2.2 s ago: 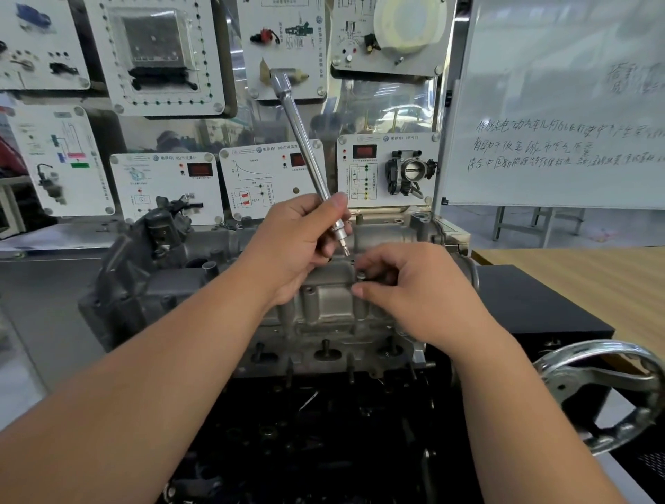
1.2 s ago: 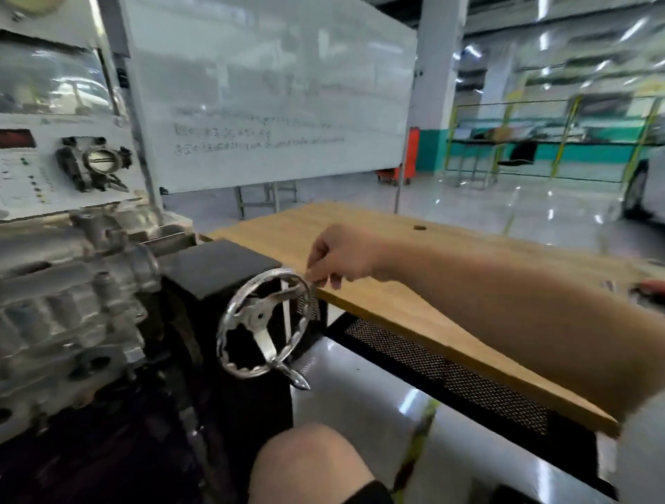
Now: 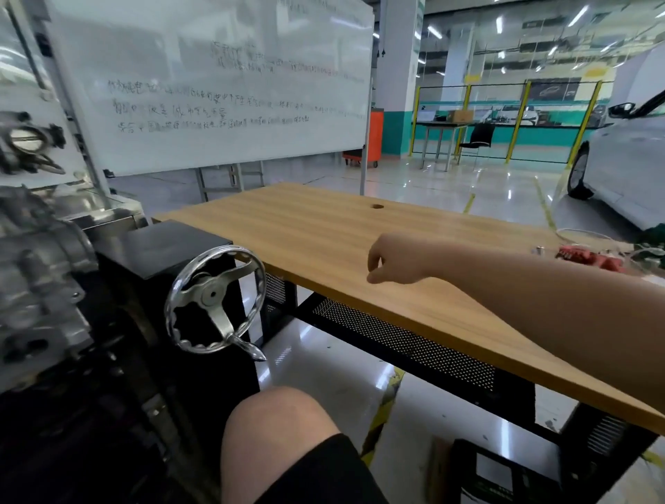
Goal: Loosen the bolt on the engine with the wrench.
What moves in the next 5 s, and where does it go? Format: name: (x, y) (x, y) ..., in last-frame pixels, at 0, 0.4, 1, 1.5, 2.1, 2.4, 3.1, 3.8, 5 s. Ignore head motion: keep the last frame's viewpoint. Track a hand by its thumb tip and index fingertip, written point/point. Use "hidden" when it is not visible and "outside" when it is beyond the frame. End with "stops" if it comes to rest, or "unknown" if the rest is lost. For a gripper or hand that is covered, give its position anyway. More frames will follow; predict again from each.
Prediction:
left hand: (50, 235)/(67, 260) outside outside/(5, 225) (11, 199)/(3, 231) (15, 207)/(44, 215) (11, 202)/(23, 226) (13, 196)/(33, 214) (19, 203)/(27, 220) (6, 209)/(25, 221)
right hand: (366, 275)/(371, 273) (124, 277)/(144, 284) outside outside outside outside outside outside outside

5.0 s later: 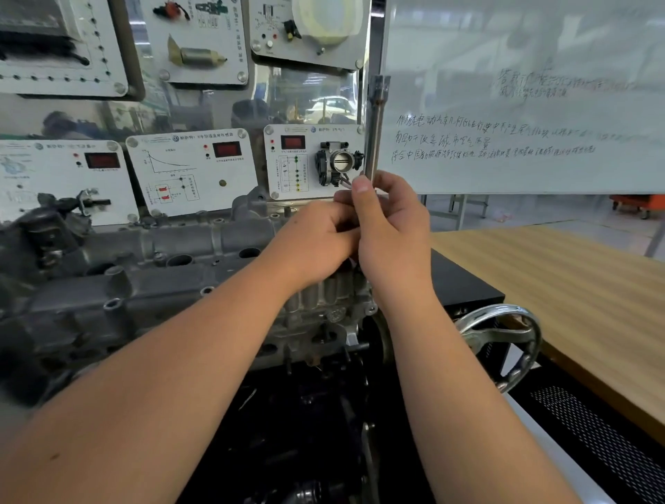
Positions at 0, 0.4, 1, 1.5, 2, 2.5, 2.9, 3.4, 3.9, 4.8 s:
long steel socket wrench: (370, 175) (361, 171) (371, 166) (381, 168) (376, 167) (382, 169) (382, 169) (375, 169) (375, 169) (380, 167)
left hand: (363, 228)/(371, 240) (370, 226)/(364, 243) (375, 216)/(371, 235) (376, 221)/(378, 235) (377, 223)/(377, 236) (376, 230)/(369, 240) (375, 227)/(370, 241) (377, 223)/(376, 242) (375, 216)/(378, 237) (372, 231)/(371, 234)
right hand: (359, 179)/(352, 181) (357, 188)/(349, 186) (368, 178)/(355, 180) (370, 172)/(358, 177) (365, 177)/(365, 183) (369, 176)/(369, 184) (368, 173)/(361, 171) (378, 174)/(358, 185) (374, 176)/(359, 183) (369, 175)/(370, 174)

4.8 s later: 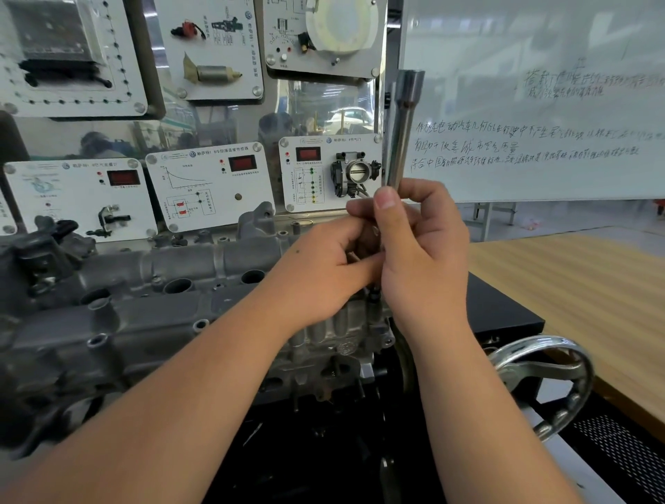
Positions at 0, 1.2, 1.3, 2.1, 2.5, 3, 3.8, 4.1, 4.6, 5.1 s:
left hand: (386, 252)/(385, 255) (386, 256)/(383, 258) (389, 246)/(390, 256) (390, 243)/(394, 261) (388, 250)/(408, 231) (395, 259)/(412, 234) (394, 244)/(410, 237) (397, 256)/(412, 235) (397, 251)/(417, 237) (388, 245)/(403, 250)
right hand: (380, 189)/(381, 188) (379, 187)/(379, 189) (384, 187)/(371, 189) (400, 184)/(367, 193) (388, 184)/(366, 190) (386, 183)/(380, 187) (390, 186)/(369, 189) (388, 187)/(366, 190) (401, 185)/(364, 195) (401, 189)/(362, 192)

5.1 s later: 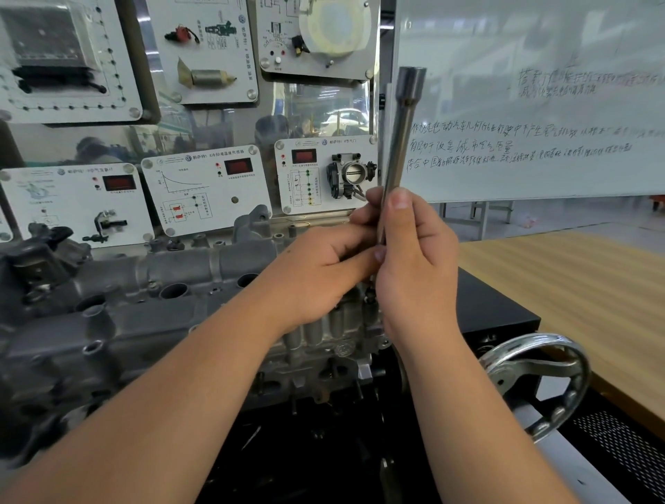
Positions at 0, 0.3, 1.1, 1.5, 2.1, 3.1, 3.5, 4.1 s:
right hand: (394, 190)/(355, 194) (377, 189)/(372, 188) (400, 184)/(362, 195) (391, 189)/(359, 193) (405, 184)/(362, 197) (398, 185)/(364, 196) (386, 188)/(363, 197) (396, 186)/(361, 194)

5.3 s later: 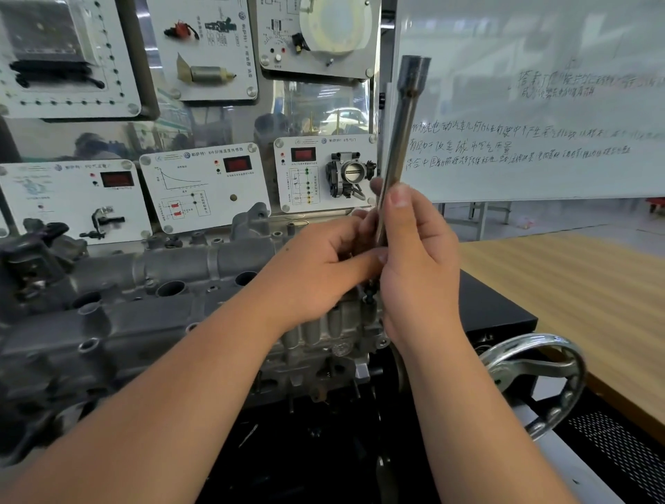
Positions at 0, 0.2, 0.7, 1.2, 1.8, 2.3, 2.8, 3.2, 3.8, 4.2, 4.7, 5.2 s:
left hand: (385, 249)/(383, 250) (384, 251)/(379, 253) (387, 245)/(381, 249) (391, 251)/(382, 247) (384, 243)/(383, 250) (387, 250)/(391, 251) (379, 245)/(401, 241) (384, 243)/(396, 247) (374, 240)/(390, 240) (381, 243)/(394, 244) (382, 241)/(393, 236) (381, 246)/(386, 241)
right hand: (387, 188)/(359, 197) (377, 189)/(358, 209) (389, 186)/(368, 197) (373, 192)/(364, 197) (384, 189)/(364, 198) (383, 187)/(362, 187) (397, 186)/(357, 200) (393, 186)/(361, 198) (397, 187)/(362, 197) (387, 186)/(360, 192) (387, 186)/(366, 194) (377, 188)/(363, 200)

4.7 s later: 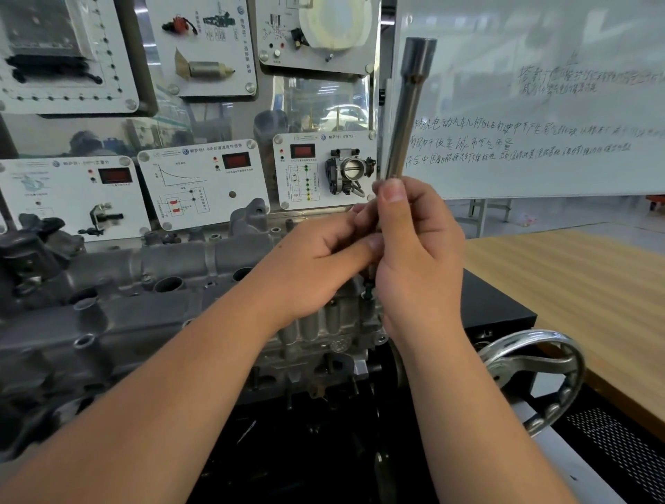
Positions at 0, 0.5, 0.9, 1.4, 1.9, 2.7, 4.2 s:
left hand: (381, 236)/(392, 232) (380, 241)/(385, 236) (384, 240)/(385, 244) (381, 238)/(389, 239) (378, 238)/(396, 237) (381, 239)/(391, 238) (381, 237)/(408, 222)
right hand: (386, 180)/(364, 189) (376, 182)/(361, 194) (386, 181)/(372, 181) (393, 179)/(359, 188) (399, 180)/(356, 194) (371, 186)/(362, 188) (393, 184)/(354, 189)

